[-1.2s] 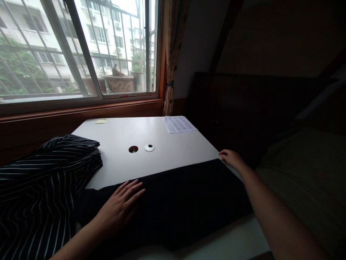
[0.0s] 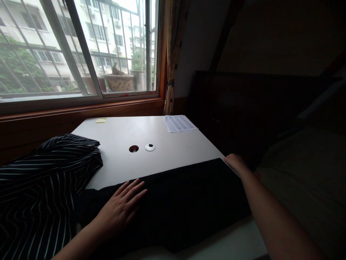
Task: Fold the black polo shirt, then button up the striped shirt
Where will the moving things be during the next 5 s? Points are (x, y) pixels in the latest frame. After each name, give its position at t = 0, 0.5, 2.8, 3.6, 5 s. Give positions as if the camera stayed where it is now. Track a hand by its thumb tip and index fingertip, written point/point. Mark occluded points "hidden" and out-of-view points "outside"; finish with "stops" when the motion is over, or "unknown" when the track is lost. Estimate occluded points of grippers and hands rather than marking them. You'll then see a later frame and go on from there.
left hand: (137, 205)/(148, 191) (138, 206)/(149, 191) (93, 259)/(116, 250) (83, 258)/(101, 247) (79, 230)/(90, 223)
right hand: (223, 159)/(223, 160) (198, 164)/(197, 157) unknown

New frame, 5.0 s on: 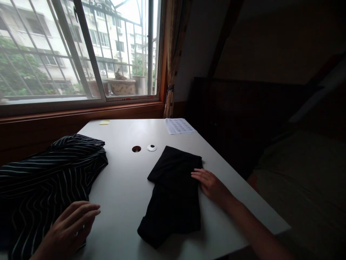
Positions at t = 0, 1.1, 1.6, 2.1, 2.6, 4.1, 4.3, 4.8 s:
black polo shirt: (173, 194) (174, 193) (174, 193) (174, 193) (174, 193) (177, 191) (176, 195) (172, 204)
left hand: (91, 219)/(100, 212) (150, 178)/(154, 178) (148, 179)/(151, 179) (148, 179)/(151, 179) (149, 178)/(151, 179) (152, 170)/(148, 167) (145, 183)/(142, 179) (134, 220)/(139, 208)
right hand: (202, 182)/(191, 177) (203, 202)/(197, 202) (196, 186)/(194, 180) (195, 182)/(194, 170) (198, 197)/(195, 199) (215, 201)/(211, 195) (217, 229)/(209, 225) outside/(188, 254)

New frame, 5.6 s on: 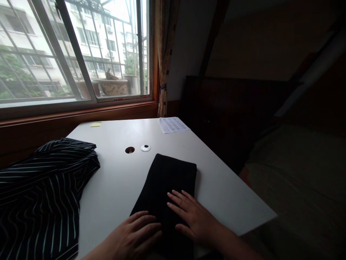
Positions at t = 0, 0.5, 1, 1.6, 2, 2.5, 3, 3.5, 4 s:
black polo shirt: (165, 199) (162, 183) (157, 183) (165, 201) (164, 201) (165, 199) (165, 194) stops
left hand: (153, 247)/(167, 236) (148, 209)/(157, 202) (151, 217)/(154, 218) (159, 195)/(161, 190) (140, 159)/(140, 159) (130, 159)/(130, 160) (134, 163)/(137, 160) (134, 162)/(135, 162) (132, 163)/(131, 164)
right hand: (177, 230)/(167, 205) (170, 199)/(163, 182) (171, 200)/(163, 182) (183, 187)/(176, 181) (156, 168)/(156, 158) (168, 164)/(167, 155) (176, 155)/(172, 153) (169, 154)/(170, 155) (171, 154)/(171, 155)

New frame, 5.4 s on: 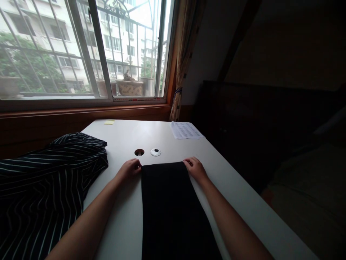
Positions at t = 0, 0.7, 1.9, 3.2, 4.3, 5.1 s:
left hand: (141, 167)/(140, 169) (137, 167)/(139, 168) (135, 166)/(138, 165) (136, 163)/(139, 163) (162, 180)/(161, 167) (165, 201)/(167, 180)
right hand: (185, 161)/(184, 162) (189, 163)/(186, 162) (188, 165)/(185, 163) (188, 164)/(185, 162) (165, 176)/(164, 165) (174, 186)/(171, 172)

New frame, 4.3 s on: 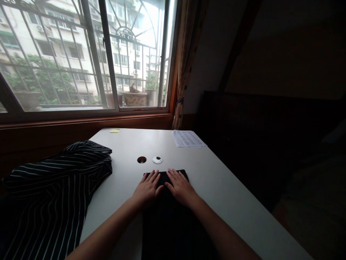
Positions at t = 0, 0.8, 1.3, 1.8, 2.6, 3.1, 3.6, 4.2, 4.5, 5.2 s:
black polo shirt: (170, 213) (174, 219) (174, 219) (171, 216) (173, 215) (201, 212) (216, 207) (218, 211) (220, 204) (227, 197)
left hand: (164, 188)/(162, 175) (166, 208)/(167, 188) (159, 248)/(169, 220) (153, 240)/(166, 217) (144, 208)/(153, 195) (146, 217)/(157, 204) stops
right hand: (166, 184)/(166, 172) (175, 194)/(172, 180) (184, 203)/(182, 185) (174, 233)/(171, 205) (163, 223)/(161, 201) (194, 207)/(191, 189) (206, 197)/(201, 183) (203, 223)/(196, 201) (208, 212)/(199, 197) (211, 227)/(204, 202)

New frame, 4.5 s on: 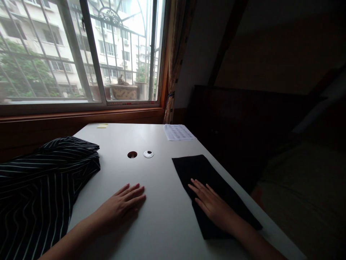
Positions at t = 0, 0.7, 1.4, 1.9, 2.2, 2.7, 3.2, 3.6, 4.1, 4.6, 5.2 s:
black polo shirt: (207, 191) (212, 184) (213, 187) (215, 187) (215, 187) (218, 184) (219, 188) (219, 190) (220, 189) (220, 189) (218, 184)
right hand: (196, 200)/(188, 186) (198, 212)/(192, 190) (210, 188)/(204, 176) (202, 181)/(199, 172) (202, 184)/(199, 173) (208, 183)/(205, 171) (209, 210)/(202, 185) (206, 183)/(200, 174) (207, 176)/(207, 167) (205, 178)/(205, 167) (206, 174)/(205, 163)

